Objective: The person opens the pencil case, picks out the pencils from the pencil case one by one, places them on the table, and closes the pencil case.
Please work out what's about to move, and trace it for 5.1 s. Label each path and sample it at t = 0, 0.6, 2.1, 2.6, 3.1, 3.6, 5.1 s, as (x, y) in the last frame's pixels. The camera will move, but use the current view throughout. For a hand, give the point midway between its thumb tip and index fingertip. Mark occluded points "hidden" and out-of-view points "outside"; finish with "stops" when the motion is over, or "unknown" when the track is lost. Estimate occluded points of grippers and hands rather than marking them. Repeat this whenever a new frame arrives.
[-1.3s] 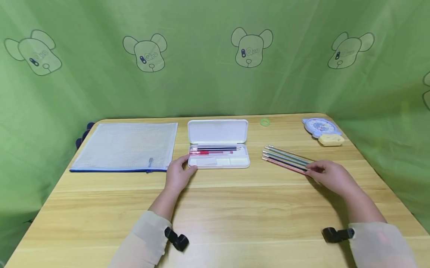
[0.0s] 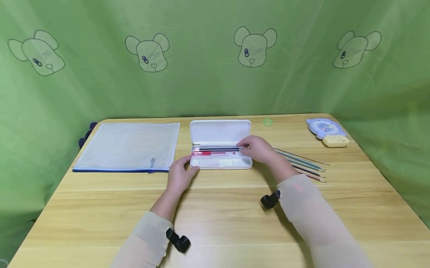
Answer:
dark blue pencil: (220, 149) (219, 149) (223, 148) (243, 149) (275, 160) (292, 171) (292, 176)
right hand: (250, 148) (245, 150) (252, 148) (270, 152) (301, 165) (318, 176) (301, 161)

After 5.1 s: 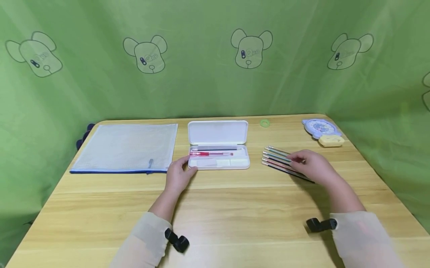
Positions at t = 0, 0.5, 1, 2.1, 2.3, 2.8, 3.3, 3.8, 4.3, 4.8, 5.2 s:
dark blue pencil: (216, 150) (216, 150) (216, 150) (215, 151) (215, 151) (216, 149) (223, 147) (253, 154) (284, 170) (291, 177) (292, 178)
right hand: (298, 160) (264, 149) (244, 148) (241, 150) (240, 150) (241, 148) (251, 150) (277, 159) (306, 173) (314, 182) (315, 184)

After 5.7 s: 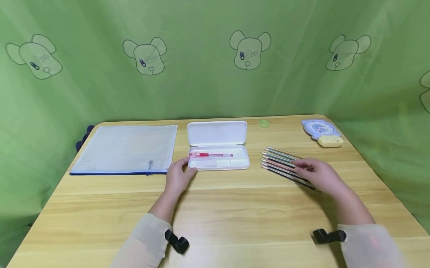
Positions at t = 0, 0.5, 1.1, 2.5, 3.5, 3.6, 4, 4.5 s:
white plastic pencil case: (218, 147) (218, 147) (218, 147) (219, 156) stops
right hand: (302, 165) (273, 141) (256, 130) (258, 153) (256, 158) (256, 158) (257, 158) (262, 145)

